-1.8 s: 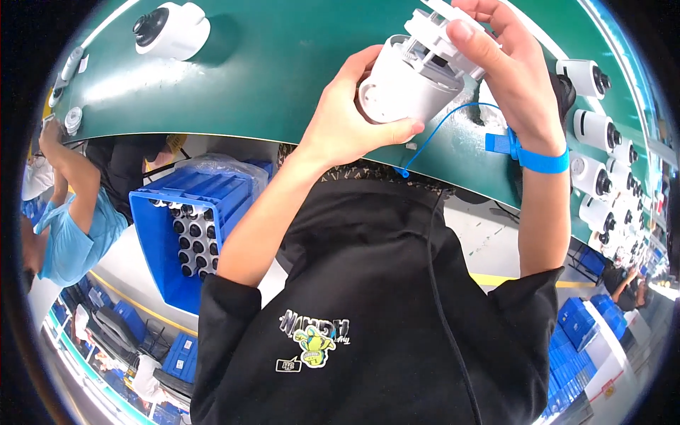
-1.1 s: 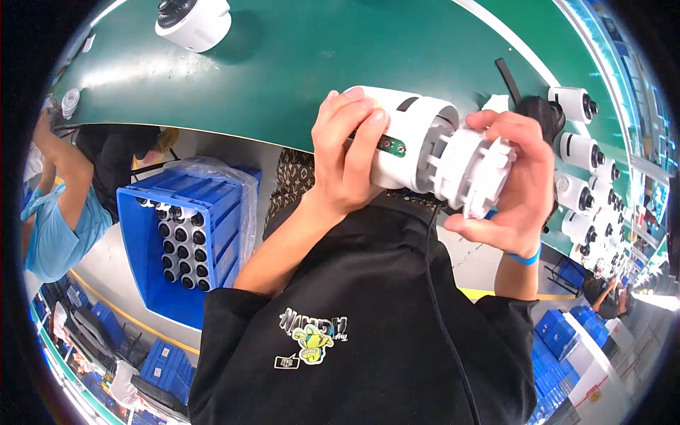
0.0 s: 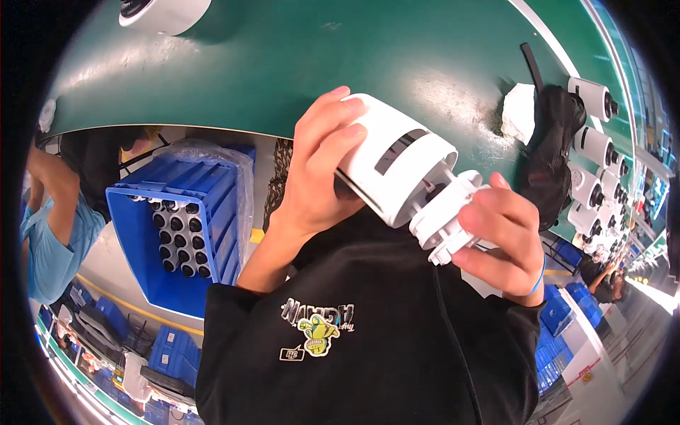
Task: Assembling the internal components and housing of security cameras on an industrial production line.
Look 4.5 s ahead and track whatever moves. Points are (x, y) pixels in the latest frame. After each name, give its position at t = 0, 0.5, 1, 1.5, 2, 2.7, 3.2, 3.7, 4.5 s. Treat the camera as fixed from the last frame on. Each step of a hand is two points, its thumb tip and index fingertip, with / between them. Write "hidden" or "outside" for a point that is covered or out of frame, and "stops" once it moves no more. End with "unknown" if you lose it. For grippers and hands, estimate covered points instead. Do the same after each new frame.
white cylindrical camera housing: (391, 157) (401, 170) (375, 189) (382, 182) (391, 172) (403, 164) (398, 150) (376, 136) (392, 150)
white inner motor assembly: (450, 216) (443, 228) (442, 251) (452, 240) (439, 220) (455, 191) (462, 175) (433, 148) (443, 168)
left hand: (390, 166)/(371, 126) (398, 171)/(369, 143) (380, 176)/(321, 185) (390, 169)/(336, 174) (398, 171)/(353, 153) (400, 173)/(378, 128) (398, 177)/(373, 102) (398, 185)/(360, 87) (373, 173)/(376, 91)
right hand: (454, 244)/(459, 244) (452, 247)/(450, 243) (411, 312)/(519, 205) (409, 284)/(486, 200) (428, 233)/(454, 184) (461, 216)/(462, 147) (444, 212)/(482, 111) (403, 200)/(450, 79) (402, 227)/(443, 134)

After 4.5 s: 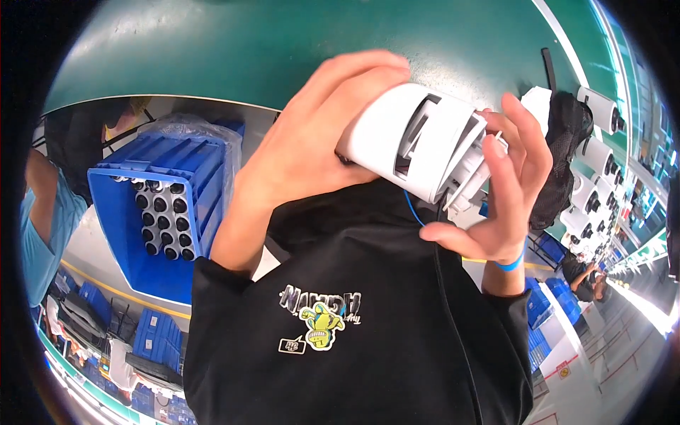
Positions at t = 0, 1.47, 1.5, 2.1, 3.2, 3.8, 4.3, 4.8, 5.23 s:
white cylindrical camera housing: (412, 138) (461, 156) (479, 168) (501, 131) hidden hidden hidden hidden hidden
left hand: (385, 160)/(406, 72) (427, 153)/(458, 104) (432, 150)/(473, 116) (469, 172)/(534, 127) unknown
right hand: (417, 222)/(480, 131) (510, 209)/(518, 82) (551, 184)/(525, 78) (509, 118)/(470, 48) (445, 148)/(467, 127) (444, 136)/(472, 116) (451, 125)/(475, 112) (466, 129)/(478, 121) (462, 131)/(475, 125)

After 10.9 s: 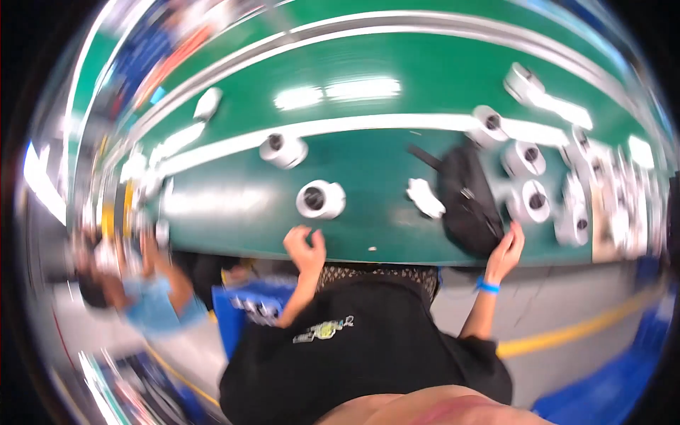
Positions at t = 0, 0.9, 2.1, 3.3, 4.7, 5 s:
white cylindrical camera housing: (524, 84) (510, 85) (379, 263) (359, 205) (324, 213) (315, 233)
white motor assembly with wired circuit boards: (578, 200) (578, 200) hidden (619, 158) (398, 211) (412, 213)
left hand: (320, 231)/(312, 230) (503, 86)/(512, 64) (390, 287)/(366, 251) (374, 223)/(346, 191) (344, 232)/(319, 197) (339, 247)/(306, 217)
right hand: (512, 234)/(517, 226) (518, 229)/(530, 224) (556, 187)/(566, 177) (637, 159)/(635, 141) (385, 184)/(389, 167) (378, 200)/(387, 178)

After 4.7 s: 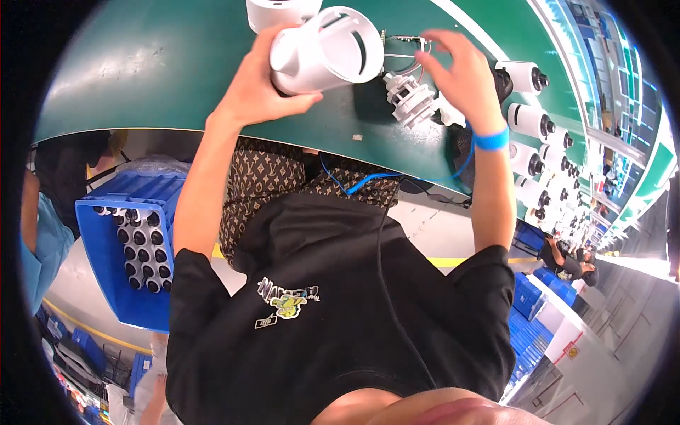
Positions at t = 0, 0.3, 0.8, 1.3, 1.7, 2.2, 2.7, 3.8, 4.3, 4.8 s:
white cylindrical camera housing: (326, 51) (296, 81) (304, 72) (327, 95) (329, 101) (332, 106) (332, 109) (337, 117) (340, 109) (341, 95)
white motor assembly with wired circuit boards: (410, 96) (410, 104) (413, 103) (405, 106) (404, 113) (404, 115) (406, 114) (409, 112) (412, 104) (406, 102)
left hand: (315, 96)/(299, 27) (299, 119)/(261, 54) (303, 112)/(278, 49) (320, 125)/(314, 58) (329, 134)/(303, 50) (328, 128)/(278, 66) (332, 129)/(284, 63) (338, 113)/(300, 71) (317, 119)/(336, 67) (320, 119)/(332, 64)
right hand: (415, 55)/(426, 38) (367, 68)/(393, 48) (458, 60)/(458, 57) (396, 137)/(411, 119) (394, 156)/(409, 145) (391, 159)/(401, 151) (391, 159)/(402, 151) (366, 170)/(367, 152) (368, 141)/(381, 134) (393, 129)/(415, 104)

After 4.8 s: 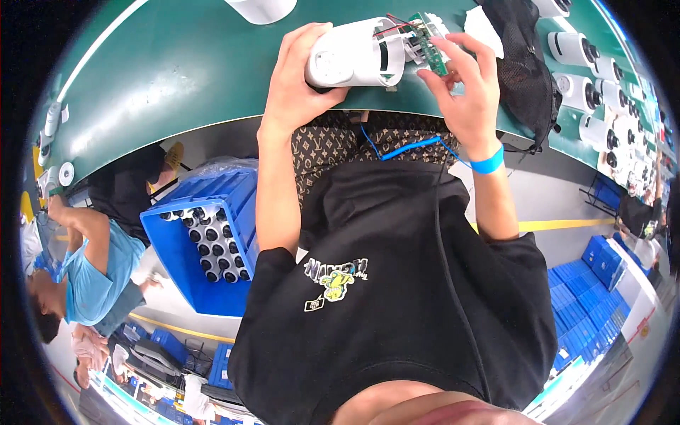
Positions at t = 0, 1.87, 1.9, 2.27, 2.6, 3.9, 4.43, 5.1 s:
white cylindrical camera housing: (356, 54) (339, 57) (340, 57) (338, 54) (333, 55) (312, 59) (323, 62) (328, 70)
white motor assembly with wired circuit boards: (427, 45) (413, 51) (412, 52) (412, 44) (412, 37) (412, 37) (412, 37) hidden
left hand: (346, 83)/(332, 28) (333, 91)/(313, 29) (333, 91)/(313, 29) (342, 85)/(310, 23) (328, 93)/(308, 31) (312, 101)/(269, 32) (328, 105)/(296, 38) (329, 106)/(307, 39)
right hand: (422, 75)/(432, 41) (416, 11)/outside (411, 12)/outside (381, 9)/outside (371, 3)/outside (354, 18)/(349, 17) (388, 52)/outside (381, 80)/outside

